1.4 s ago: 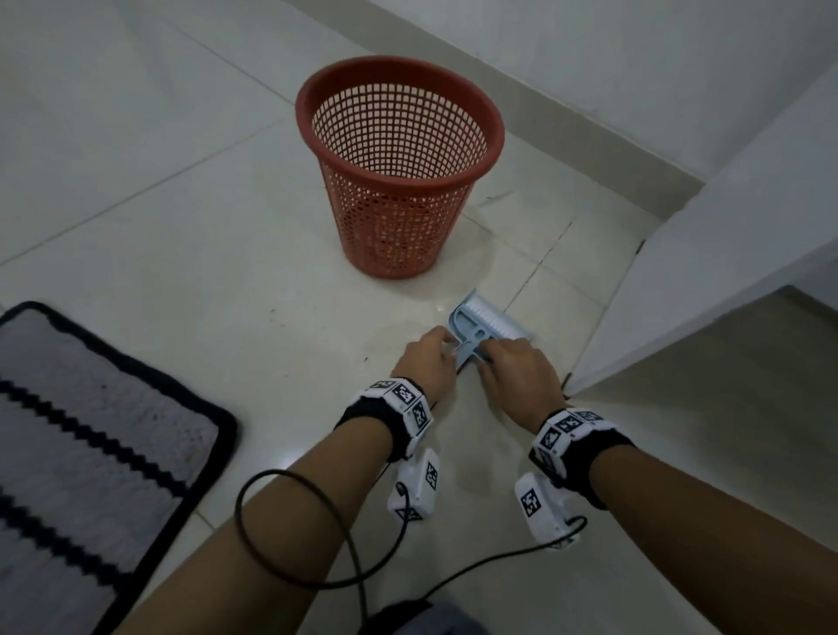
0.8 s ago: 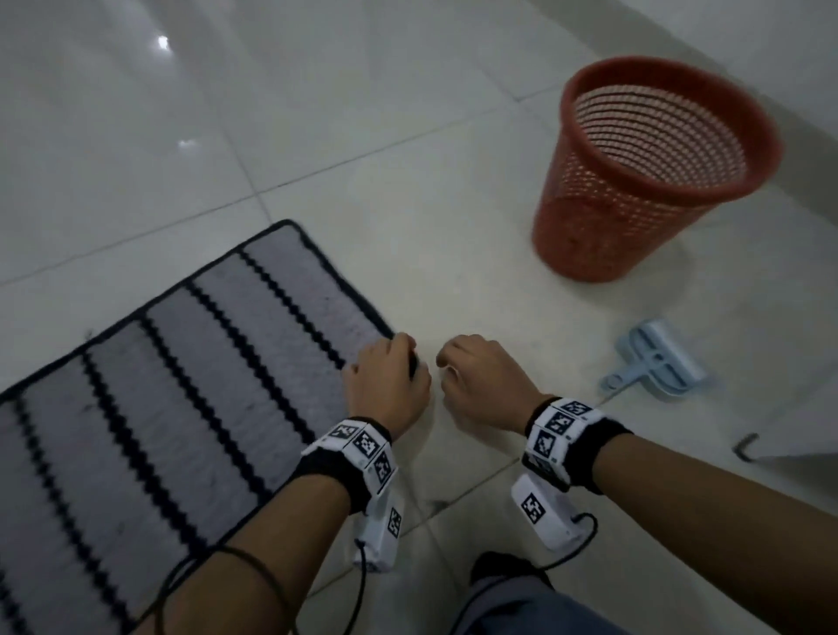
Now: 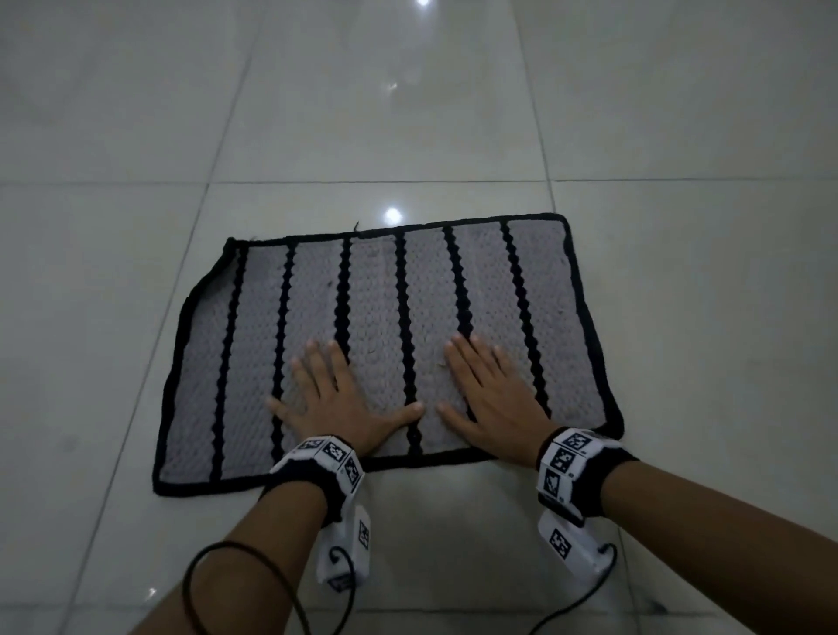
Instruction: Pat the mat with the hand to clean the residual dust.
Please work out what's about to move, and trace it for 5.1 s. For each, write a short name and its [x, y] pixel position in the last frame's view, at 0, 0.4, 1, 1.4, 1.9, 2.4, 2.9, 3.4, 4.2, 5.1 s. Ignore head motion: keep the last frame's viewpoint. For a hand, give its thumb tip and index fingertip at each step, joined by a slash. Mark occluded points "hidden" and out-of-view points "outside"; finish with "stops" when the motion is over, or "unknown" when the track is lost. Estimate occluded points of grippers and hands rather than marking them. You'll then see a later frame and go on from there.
gray mat with black stripes: [386, 343] [304, 299] [298, 251] stops
left hand: [426, 400]/[327, 341] [355, 352]/[277, 300] [254, 245]/[200, 225] [285, 231]/[237, 199] [284, 239]/[254, 193] [285, 234]/[258, 192] [305, 230]/[265, 187] [351, 264]/[336, 212] [293, 230]/[239, 196] [322, 252]/[299, 217]
right hand: [442, 406]/[452, 346] [369, 348]/[366, 315] [333, 329]/[335, 290] [351, 320]/[354, 282] [366, 318]/[368, 280] [366, 320]/[367, 279] [364, 312]/[367, 272] [365, 308]/[369, 269] [366, 320]/[372, 279] [367, 320]/[374, 280]

